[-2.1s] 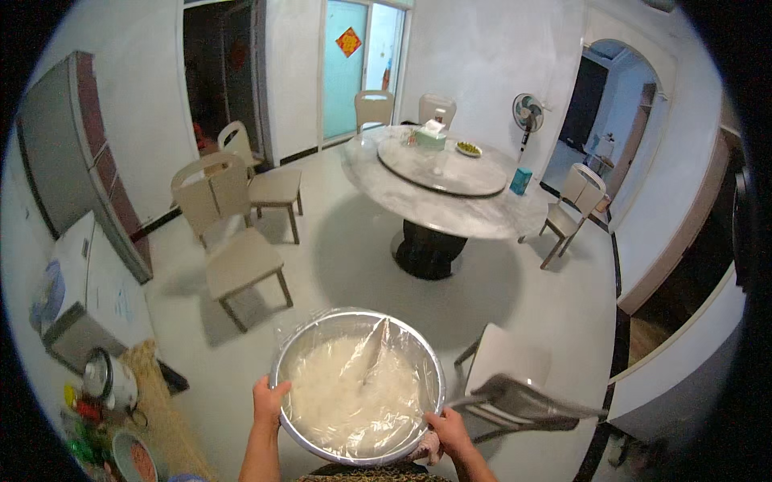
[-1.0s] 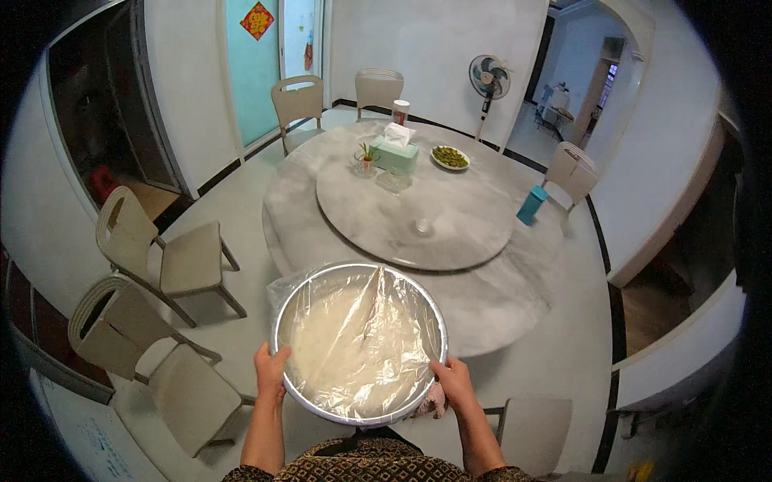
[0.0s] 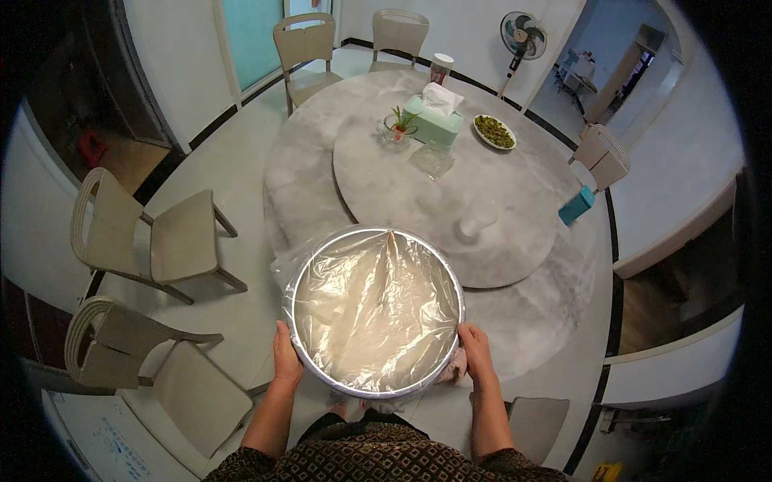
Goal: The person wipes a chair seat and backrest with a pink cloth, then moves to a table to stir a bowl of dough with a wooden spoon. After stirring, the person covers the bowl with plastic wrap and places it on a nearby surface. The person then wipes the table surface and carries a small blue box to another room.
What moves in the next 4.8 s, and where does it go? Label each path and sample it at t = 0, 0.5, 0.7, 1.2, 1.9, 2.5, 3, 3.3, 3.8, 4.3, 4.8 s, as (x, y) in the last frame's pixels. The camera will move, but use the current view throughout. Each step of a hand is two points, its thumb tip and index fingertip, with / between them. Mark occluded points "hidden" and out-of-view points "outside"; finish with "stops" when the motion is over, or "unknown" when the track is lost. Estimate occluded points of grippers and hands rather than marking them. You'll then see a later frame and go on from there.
clear plastic sheet: (373, 310) (376, 310) (378, 311) (377, 330) (382, 262) (355, 212) (373, 192) (383, 200) (353, 194) stops
pink cloth: (454, 366) (418, 433) (417, 436) (417, 437) (492, 347) (506, 320) (509, 315) stops
wooden chopsticks: (391, 255) (381, 281) (381, 281) (381, 281) (381, 281) (381, 281) (381, 281) (381, 281) (381, 281) (381, 281) (387, 288)
left hand: (279, 321)/(299, 316) (324, 395)/(343, 387) (350, 425)/(361, 413) (381, 437)/(404, 407) (291, 212)/(316, 207) (319, 149)/(320, 152) (318, 145)/(315, 146) (325, 173)/(324, 181) (315, 260)/(309, 235) (320, 229)/(315, 229) (291, 254)/(291, 251)
right hand: (459, 327)/(452, 334) (403, 406)/(397, 406) (399, 411)/(393, 414) (410, 407)/(398, 407) (478, 312)/(476, 257) (516, 296)/(517, 288) (436, 294)/(439, 269) (452, 247)/(455, 235) (440, 237)/(446, 215) (405, 266)/(397, 260) (393, 267)/(392, 264)

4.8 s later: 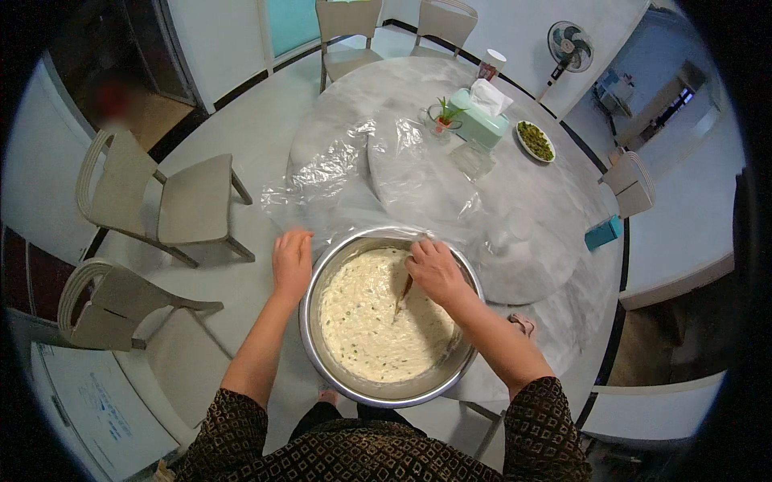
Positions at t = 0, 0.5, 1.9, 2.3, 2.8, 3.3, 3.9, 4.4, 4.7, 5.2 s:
wooden chopsticks: (405, 289) (424, 314) (449, 376) (434, 367) (435, 380) (388, 366) (447, 340) (414, 380) (382, 363) (431, 321)
left hand: (310, 241)/(309, 237) (304, 269)/(304, 268) (296, 283)/(305, 294) (296, 283)/(305, 296) (297, 284)/(307, 297) (298, 286)/(309, 295) (298, 286)/(310, 299) (298, 285)/(310, 294) (298, 287)/(311, 298) (296, 287)/(308, 300)
right hand: (416, 269)/(415, 266) (452, 304)/(452, 299) (490, 362)/(456, 385) (458, 381)/(451, 388) (456, 395)/(465, 393) (403, 382)/(399, 397) (466, 367)/(456, 380) (430, 394)/(437, 393) (398, 375)/(402, 389) (451, 340)/(439, 355)

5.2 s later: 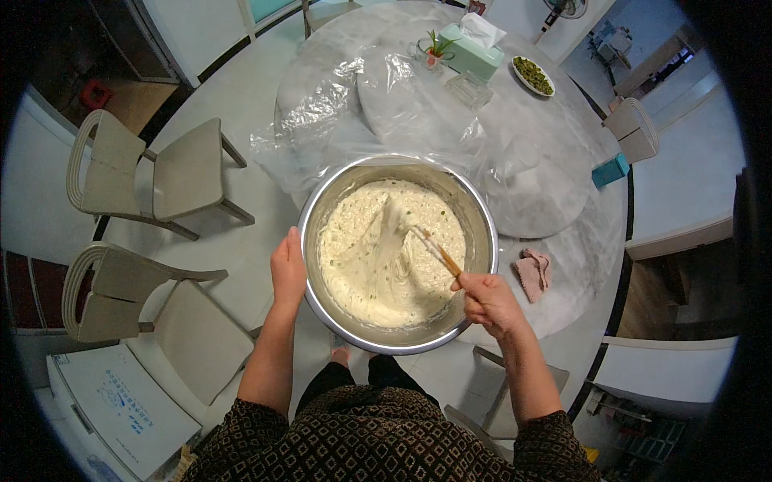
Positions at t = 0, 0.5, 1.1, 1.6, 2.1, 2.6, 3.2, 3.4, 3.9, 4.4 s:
wooden chopsticks: (440, 255) (453, 315) (390, 291) (448, 251) (470, 261) (465, 281) (434, 328) (440, 326) (452, 317) (441, 331)
right hand: (464, 274)/(453, 292) (478, 329)/(483, 327) (409, 304)/(408, 320) (471, 269)/(459, 286) (492, 278)/(480, 295) (491, 302)/(480, 320) (462, 352)/(465, 346) (467, 349)/(469, 344) (478, 344)/(478, 340) (471, 352)/(478, 346)

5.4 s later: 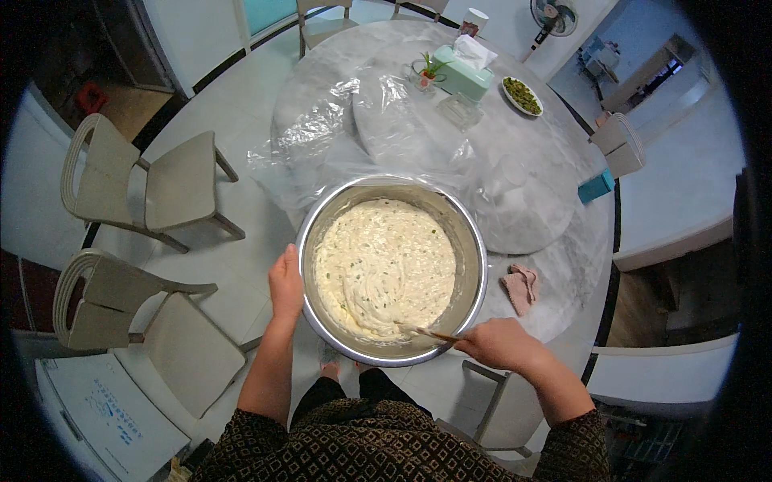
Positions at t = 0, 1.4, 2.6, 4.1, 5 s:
wooden chopsticks: (437, 335) (456, 276) (475, 277) (375, 298) (433, 289)
right hand: (460, 348)/(471, 345) (480, 289)/(464, 306) (499, 293)/(484, 309) (387, 307)/(389, 322) (453, 305)/(442, 323)

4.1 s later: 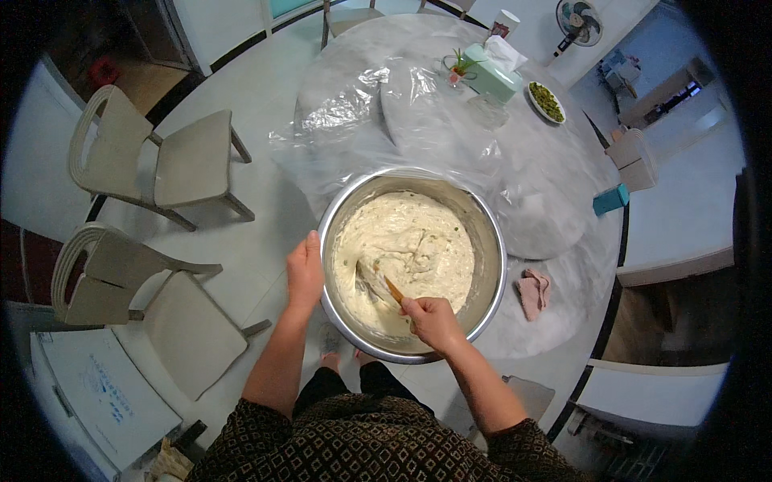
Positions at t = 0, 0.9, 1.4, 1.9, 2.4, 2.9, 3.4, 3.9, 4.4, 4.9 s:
wooden chopsticks: (393, 292) (452, 288) (429, 326) (429, 302) (426, 308) (478, 320) (433, 292) (438, 283) (461, 296) (461, 296)
right hand: (404, 302)/(404, 317) (473, 304)/(459, 322) (450, 337)/(461, 337) (447, 306)/(463, 307) (441, 313)/(457, 315) (506, 327)/(515, 333) (450, 300)/(460, 308) (454, 286)/(464, 287) (493, 268)/(501, 263) (501, 269)/(488, 268)

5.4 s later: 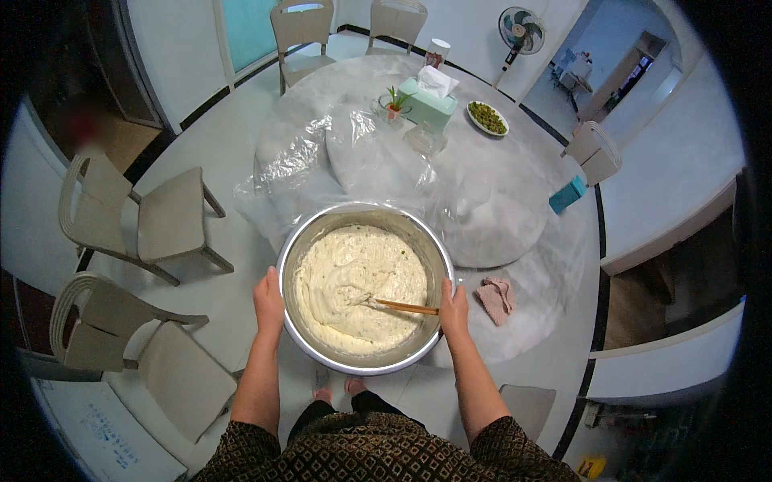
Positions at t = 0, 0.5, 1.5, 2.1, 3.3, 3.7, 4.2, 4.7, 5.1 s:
clear plastic sheet: (346, 169) (346, 169) (319, 157) (308, 153) (305, 163) (335, 207) stops
left hand: (271, 269)/(285, 284) (253, 231)/(260, 239) (243, 170)/(241, 168) (229, 183)/(227, 196) (240, 258)/(258, 244) (280, 294)/(307, 287) (287, 303)/(309, 296) (226, 241)/(239, 233) (201, 206)/(223, 194)
right hand: (445, 281)/(450, 287) (456, 220)/(465, 213) (407, 182)/(426, 159) (410, 182)/(416, 166) (446, 208)/(448, 202) (475, 271)/(461, 275) (447, 300)/(433, 295) (453, 213)/(452, 210) (401, 189)/(415, 178)

